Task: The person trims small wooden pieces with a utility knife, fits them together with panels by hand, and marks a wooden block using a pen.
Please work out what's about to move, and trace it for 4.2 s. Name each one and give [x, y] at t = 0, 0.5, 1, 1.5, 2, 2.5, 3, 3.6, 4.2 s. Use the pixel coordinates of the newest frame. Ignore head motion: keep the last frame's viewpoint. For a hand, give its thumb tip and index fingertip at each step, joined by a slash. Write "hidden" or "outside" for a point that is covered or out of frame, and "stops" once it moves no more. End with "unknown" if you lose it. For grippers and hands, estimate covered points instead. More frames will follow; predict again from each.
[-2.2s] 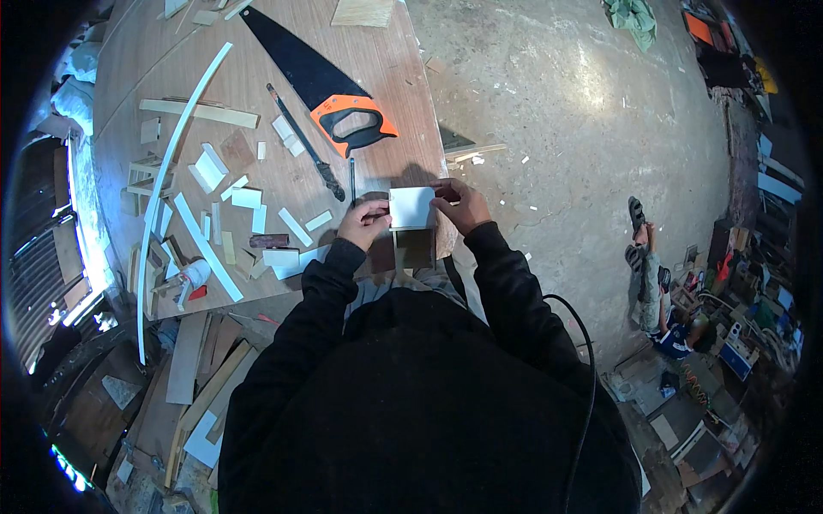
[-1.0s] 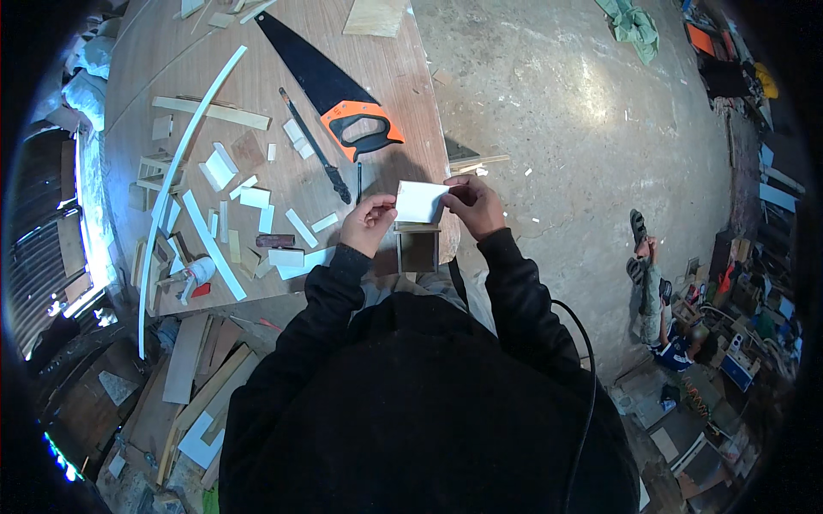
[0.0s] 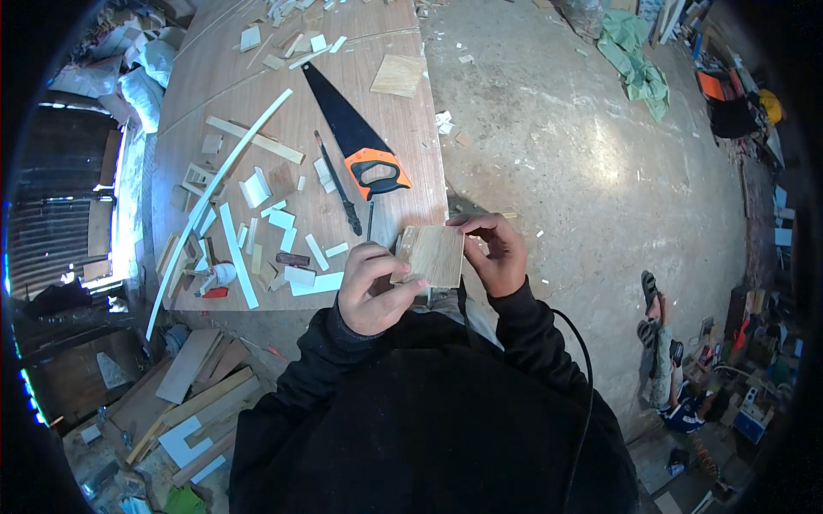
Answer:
square white-faced plywood panel: [435, 256] [393, 294] [324, 368] [261, 410] [274, 414] [279, 409] [313, 406] [365, 359] [420, 242]
left hand: [408, 282]/[420, 281] [382, 288]/[379, 276] [317, 372]/[311, 369] [279, 428]/[270, 433] [288, 427]/[268, 419] [294, 422]/[257, 397] [306, 402]/[302, 393] [355, 346]/[358, 336] [383, 261]/[387, 255]
right hand: [460, 238]/[463, 226] [406, 294]/[401, 260] [335, 372]/[322, 365] [292, 427]/[278, 431] [305, 430]/[296, 435] [307, 427]/[295, 430] [316, 415]/[305, 411] [373, 353]/[376, 334] [418, 227]/[416, 221]

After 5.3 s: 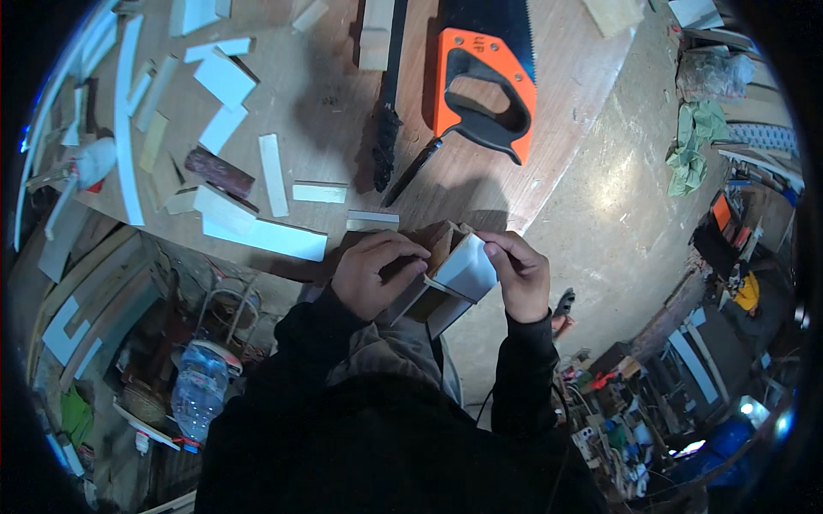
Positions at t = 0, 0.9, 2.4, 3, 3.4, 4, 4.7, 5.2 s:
left hand: [419, 267]/[423, 253] [426, 286]/[429, 270] [431, 295]/[433, 269] stops
right hand: [486, 248]/[480, 237] [482, 262]/[482, 247] [472, 287]/[457, 247] [469, 285]/[459, 257] [468, 285]/[461, 258] [466, 281]/[463, 251] [468, 281]/[461, 257] [468, 281]/[459, 259]

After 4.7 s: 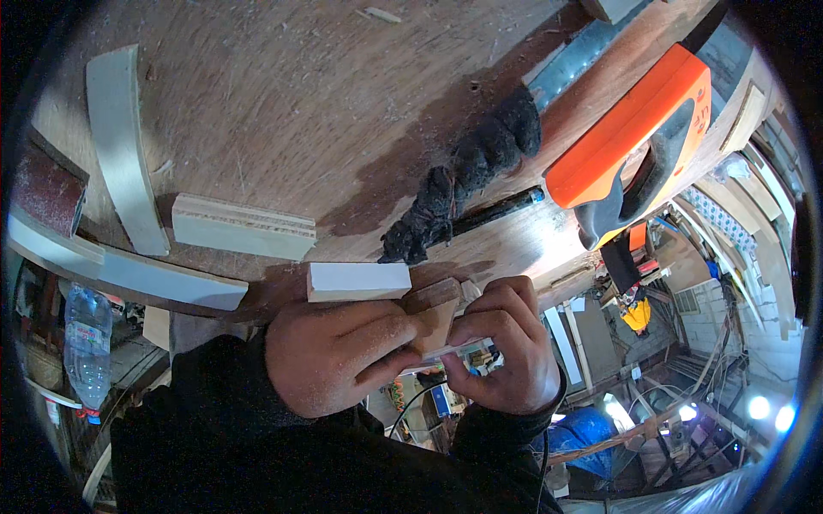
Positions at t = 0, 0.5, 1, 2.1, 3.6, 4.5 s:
left hand: [412, 368]/[412, 334] [412, 369]/[414, 335] [407, 372]/[421, 345] [403, 368]/[424, 345] [415, 365]/[405, 350] [414, 362]/[413, 350]
right hand: [451, 352]/[459, 334] [452, 354]/[456, 337] [447, 355]/[461, 322] [444, 352]/[480, 326] stops

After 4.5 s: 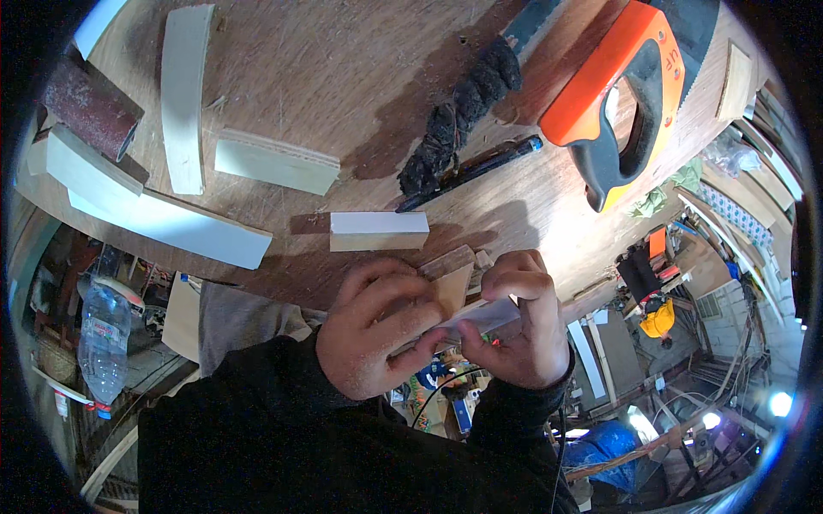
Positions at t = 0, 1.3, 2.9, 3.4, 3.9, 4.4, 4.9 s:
square white-faced plywood panel: [476, 316] [484, 319] [471, 324] [459, 328] stops
black pen: [471, 171] [556, 286] [517, 325] [502, 328] [495, 292] [486, 287] [485, 286]
left hand: [433, 337]/[431, 318] [428, 340]/[460, 308] [441, 333]/[461, 315] [434, 338]/[456, 317] [430, 340]/[453, 316] [427, 345]/[456, 318] [430, 350]/[439, 330]
right hand: [462, 322]/[492, 285] [530, 312]/[556, 295] [473, 353]/[492, 309] [450, 350]/[472, 307] [440, 310]/[471, 274] stops

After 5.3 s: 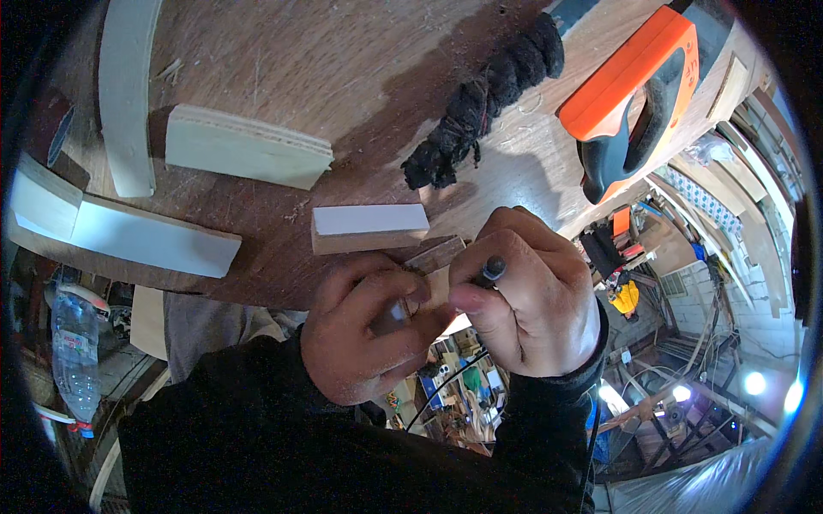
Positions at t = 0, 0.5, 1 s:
black pen: [482, 279] [468, 285] [514, 290]
left hand: [417, 347]/[430, 326] [411, 346]/[442, 317] [412, 343]/[445, 313]
right hand: [439, 308]/[470, 274] [434, 311]/[461, 278] [456, 309]/[488, 275]

